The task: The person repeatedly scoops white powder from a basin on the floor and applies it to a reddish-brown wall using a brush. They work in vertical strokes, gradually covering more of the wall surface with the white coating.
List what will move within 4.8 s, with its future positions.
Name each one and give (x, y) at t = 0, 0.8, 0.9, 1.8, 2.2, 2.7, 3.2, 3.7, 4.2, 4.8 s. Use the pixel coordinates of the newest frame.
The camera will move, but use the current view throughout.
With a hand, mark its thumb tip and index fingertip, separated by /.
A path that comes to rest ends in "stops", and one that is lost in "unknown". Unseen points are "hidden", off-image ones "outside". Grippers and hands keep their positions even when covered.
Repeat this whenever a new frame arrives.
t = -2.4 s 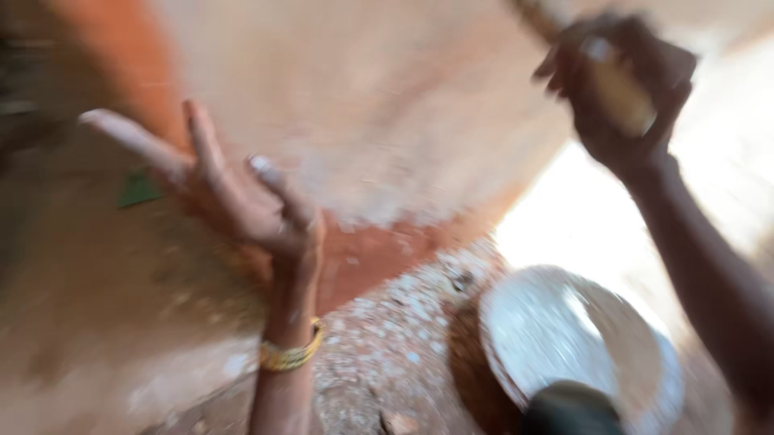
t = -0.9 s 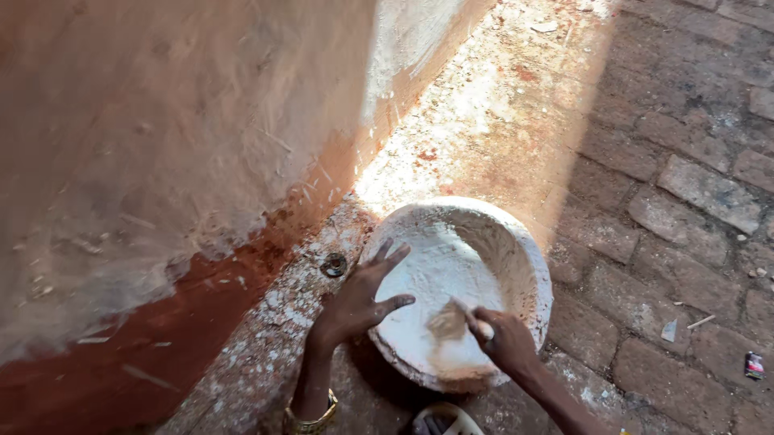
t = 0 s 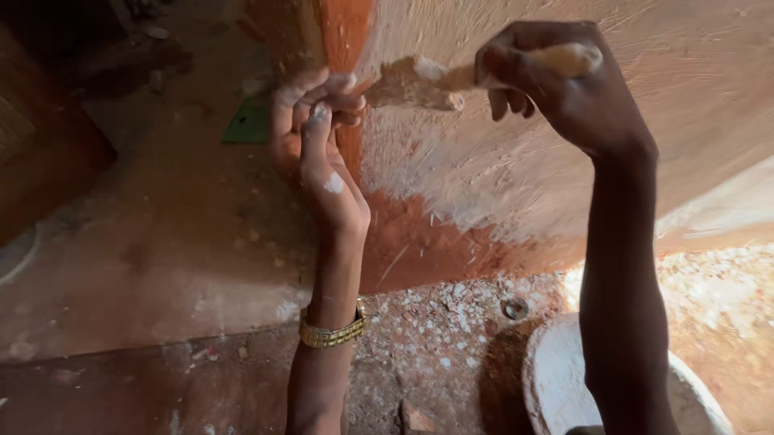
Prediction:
wooden-handled paintbrush: (466, 79) (427, 103) (411, 123) (476, 54) (387, 73) (403, 136) (475, 21) (450, 120) (566, 23) (567, 220)
left hand: (318, 105)/(319, 76) (309, 78)/(281, 45) (314, 76)/(286, 45) (317, 63)/(314, 24) (315, 60)/(309, 22) (309, 39)/(303, 4) (290, 39)/(295, 6) (341, 49)/outside (381, 67)/(335, 15) (501, 189)/(470, 117)
right hand: (496, 48)/(488, 76) (428, 130)/(429, 133) (416, 154)/(419, 156) (483, 67)/(471, 74) (390, 113)/(389, 109) (413, 150)/(396, 142) (452, 51)/(443, 37) (464, 145)/(454, 128) (527, 49)/(514, 27) (577, 264)/(580, 245)

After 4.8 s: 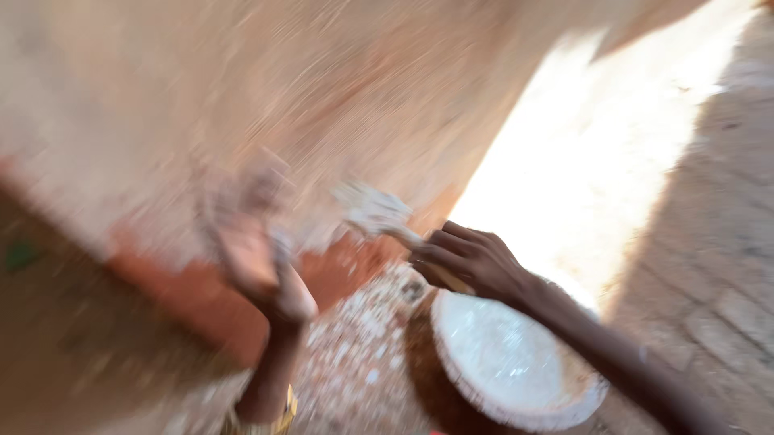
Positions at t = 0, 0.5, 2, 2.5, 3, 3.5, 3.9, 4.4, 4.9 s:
wooden-handled paintbrush: (399, 232) (564, 344) (558, 355) (567, 378) (490, 200) (353, 39) outside (287, 174) outside
left hand: (287, 265)/(219, 193) (463, 302)/(486, 308) (493, 332)/(530, 352) (490, 343)/(525, 362) (400, 221)/(395, 202) (244, 166)/(232, 135) (179, 152)/(169, 115) (150, 157)/(138, 122) (193, 149)/(142, 84)
right hand: (426, 270)/(420, 252) (577, 348)/(577, 354) (569, 369)/(567, 371) (571, 379)/(571, 382) (504, 198)/(490, 205) (424, 13)/(396, 35) (498, 2)/outside (315, 206)/(311, 198) (481, 21)/(463, 18)

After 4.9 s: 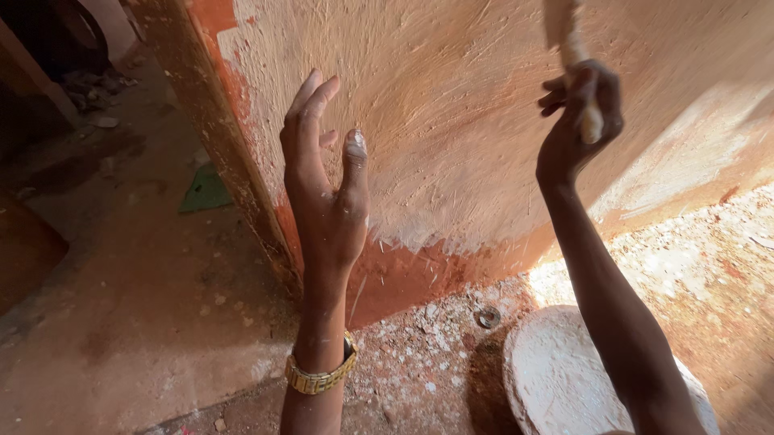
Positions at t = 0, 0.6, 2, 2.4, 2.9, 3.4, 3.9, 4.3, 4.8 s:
wooden-handled paintbrush: (572, 51) (416, 113) (520, 56) (420, 115) (558, 69) (398, 168) (599, 75) (482, 117) (583, 96)
left hand: (354, 133)/(335, 91) (299, 141)/(266, 97) (285, 138)/(264, 61) (278, 140)/(260, 58) (304, 130)/(281, 65) (343, 126)/(318, 79) (357, 130)/(348, 90) (367, 132)/(349, 88) (359, 133)/(344, 92)
right hand: (588, 73)/(571, 69) (443, 142)/(437, 139) (561, 77)/(538, 77) (433, 147)/(429, 147) (570, 89)/(561, 80) (421, 193)/(416, 185) (603, 87)/(598, 74) (478, 151)/(476, 142) (597, 105)/(588, 93)

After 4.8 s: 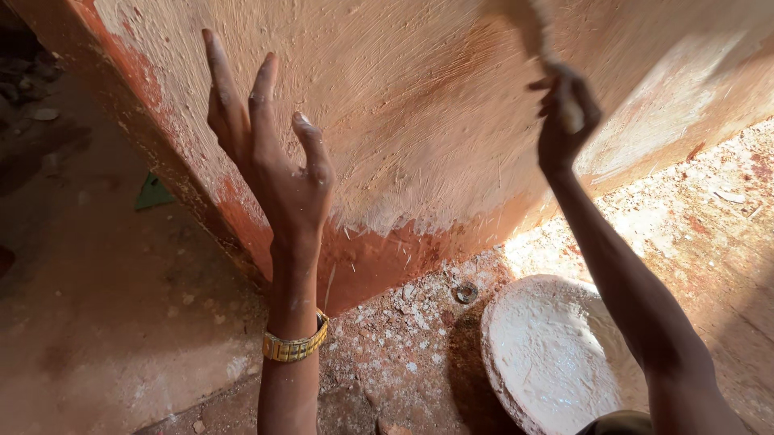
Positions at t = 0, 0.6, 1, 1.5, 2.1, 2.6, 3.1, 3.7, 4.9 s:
wooden-handled paintbrush: (544, 58) (429, 168) (546, 62) (636, 65) (596, 391) (591, 406) (600, 340) (457, 4) (511, 19)
left hand: (297, 114)/(276, 67) (312, 121)/(285, 68) (308, 113)/(289, 66) (430, 156)/(439, 119) (535, 380)/(552, 339) (541, 404)/(557, 364) (508, 284)/(522, 264) (290, 122)/(287, 93) (245, 101)/(251, 67)
right hand: (559, 67)/(549, 54) (439, 194)/(435, 194) (544, 86)/(538, 79) (652, 76)/(640, 69) (604, 403)/(601, 399) (602, 417)/(604, 425) (619, 346)/(602, 346) outside/(504, 1) (534, 52)/(522, 46)

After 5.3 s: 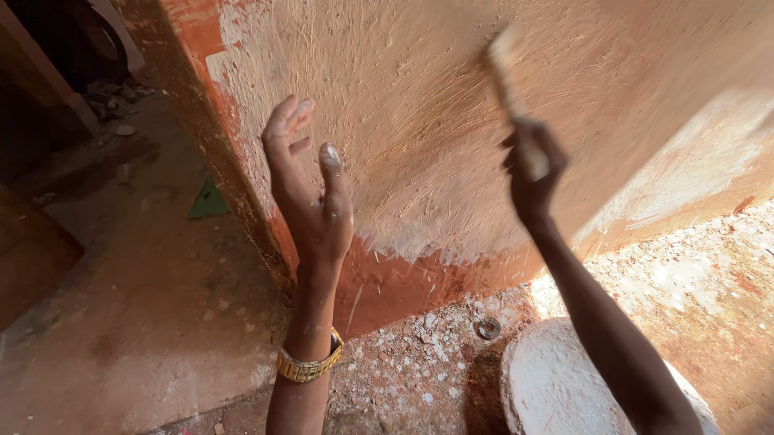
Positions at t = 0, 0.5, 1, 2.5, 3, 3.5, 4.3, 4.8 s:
wooden-handled paintbrush: (509, 99) (505, 90) (493, 83) hidden hidden hidden hidden hidden
left hand: (326, 146)/(295, 102) (312, 153)/(292, 118) (317, 150)/(292, 112) (583, 368)/(596, 348) (588, 58)/(616, 12) unknown
right hand: (521, 122)/(511, 118) (519, 113)/(511, 110) (474, 119)/(480, 111) unknown

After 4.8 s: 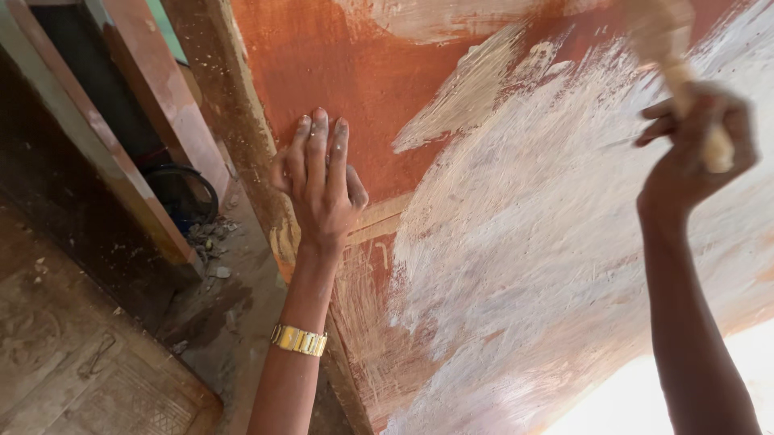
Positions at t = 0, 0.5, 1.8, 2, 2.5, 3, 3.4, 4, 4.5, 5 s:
wooden-handled paintbrush: (677, 75) (442, 232) (663, 48) (599, 97) (527, 142) (446, 218) (585, 96) (465, 250) (605, 104) (618, 110)
left hand: (335, 160)/(338, 123) (321, 159)/(333, 123) (332, 160)/(336, 122) (332, 158)/(336, 123) (319, 163)/(339, 123) (320, 168)/(338, 127) (319, 168)/(337, 130) (323, 172)/(328, 127) (333, 173)/(325, 131) (324, 173)/(323, 129)
right hand: (694, 102)/(671, 104) (469, 255)/(465, 250) (660, 80)/(650, 83) (607, 133)/(601, 133) (548, 174)/(542, 177) (472, 240)/(459, 241) (609, 124)/(604, 124) (501, 280)/(495, 270) (620, 142)/(609, 136) (632, 159)/(622, 159)

